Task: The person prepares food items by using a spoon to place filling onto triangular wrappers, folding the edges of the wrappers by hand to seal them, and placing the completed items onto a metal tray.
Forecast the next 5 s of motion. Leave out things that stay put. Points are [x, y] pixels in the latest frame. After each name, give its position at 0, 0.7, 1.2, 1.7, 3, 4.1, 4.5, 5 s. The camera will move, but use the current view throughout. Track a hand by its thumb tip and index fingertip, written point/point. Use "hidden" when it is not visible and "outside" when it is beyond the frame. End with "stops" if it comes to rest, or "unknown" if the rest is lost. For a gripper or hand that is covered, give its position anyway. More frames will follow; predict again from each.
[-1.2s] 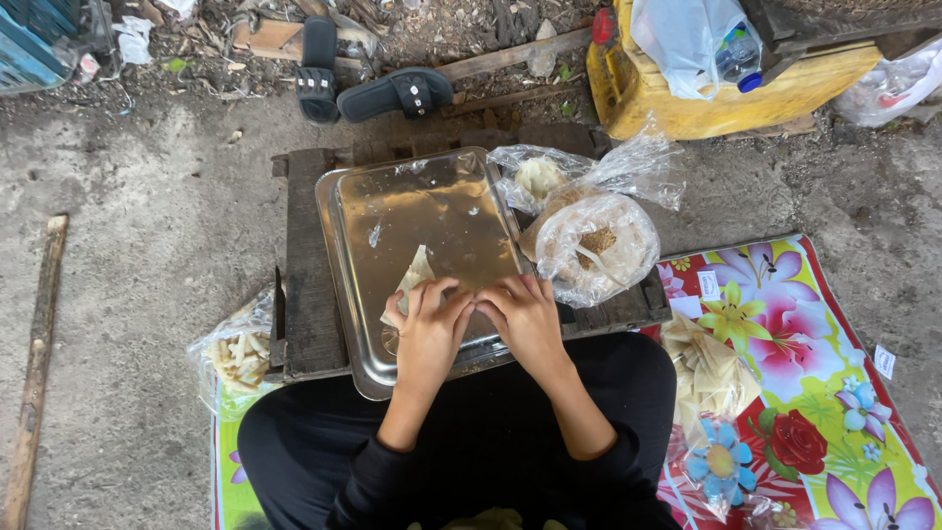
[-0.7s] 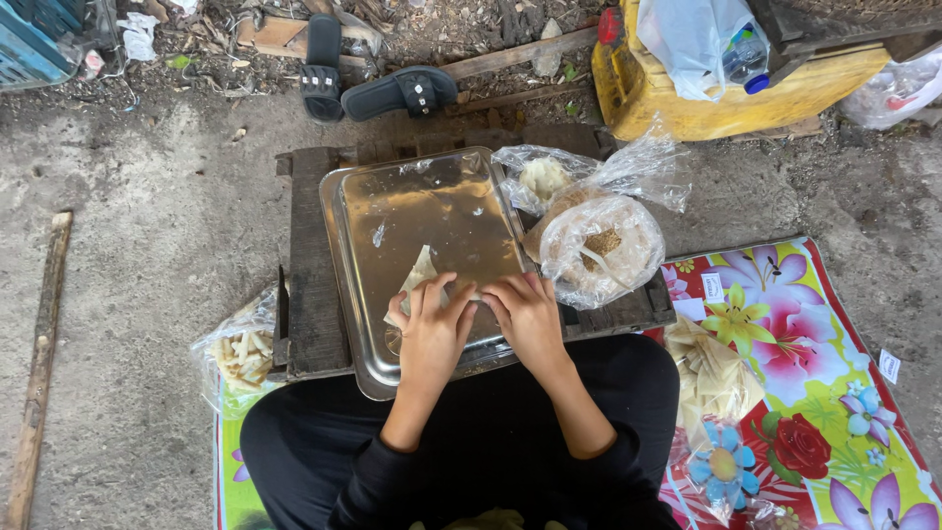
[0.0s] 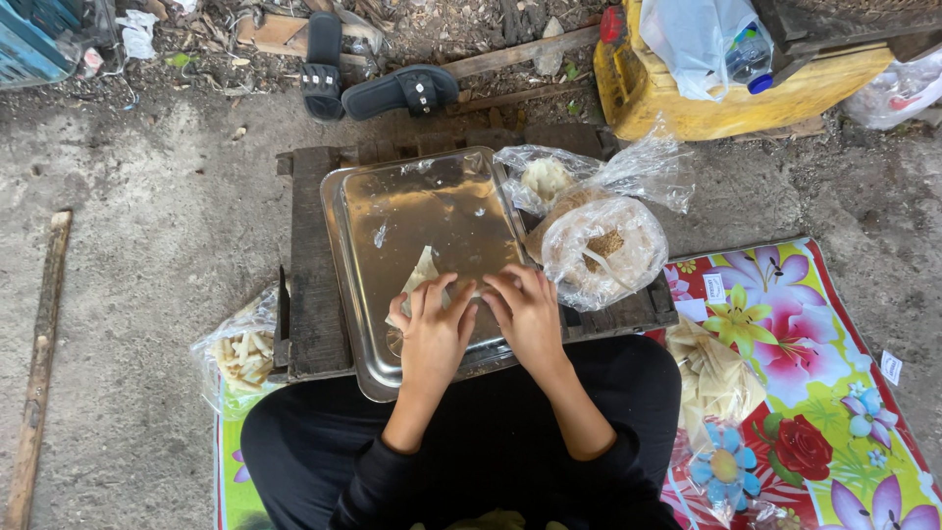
small rolled pastry wrapper: [477, 293] [473, 281] [490, 336] [428, 335] hidden hidden hidden hidden
triangular pastry wrapper: [419, 280] [419, 280] [419, 280] [419, 280] [430, 292] [460, 307] stops
white plastic spoon: [599, 262] [599, 262] [599, 262] [599, 262] [613, 271] [634, 269] [539, 310] [475, 326]
left hand: [474, 308]/[470, 283] [468, 292]/[466, 278] [474, 353]/[468, 340] [417, 353]/[418, 340] [435, 335]/[432, 327] [443, 351]/[430, 330] [453, 344]/[434, 312] [452, 347]/[437, 318]
right hand: [484, 297]/[487, 284] [576, 295]/[584, 274] [502, 368]/[477, 334] [545, 364]/[541, 356] [628, 291]/[639, 276] [669, 298]/[659, 289] [585, 331]/[573, 324] [523, 359]/[515, 354]

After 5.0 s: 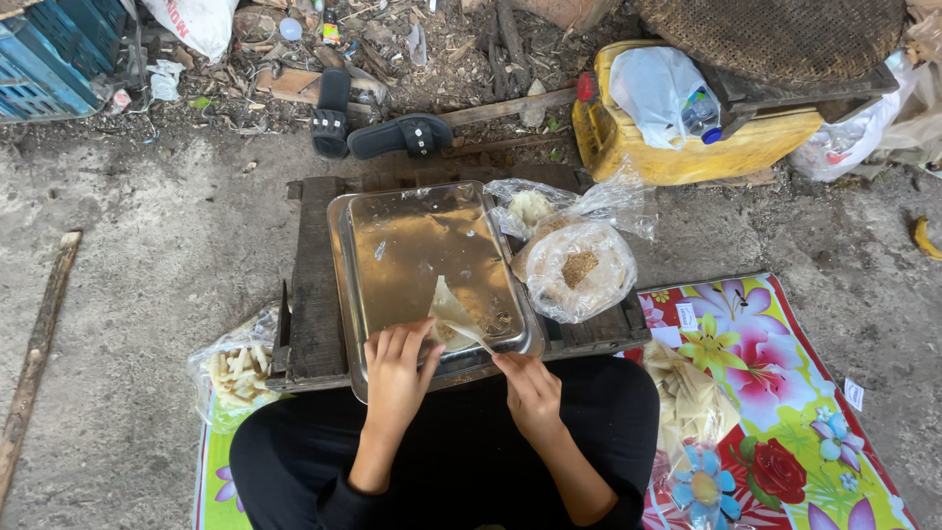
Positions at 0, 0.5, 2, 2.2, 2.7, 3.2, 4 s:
white plastic spoon: [464, 328] [584, 287] [568, 274] stops
left hand: [443, 347]/[430, 319] [449, 355]/[451, 336] [442, 336]/[439, 330] [445, 347]/[442, 332] [441, 326]/[437, 322] [438, 314]/[436, 309] [444, 309]/[440, 312]
right hand: [507, 359]/[500, 352] [602, 311]/[605, 299] [468, 339]/[470, 330] [472, 337]/[464, 326] [457, 330]/[459, 315] stops

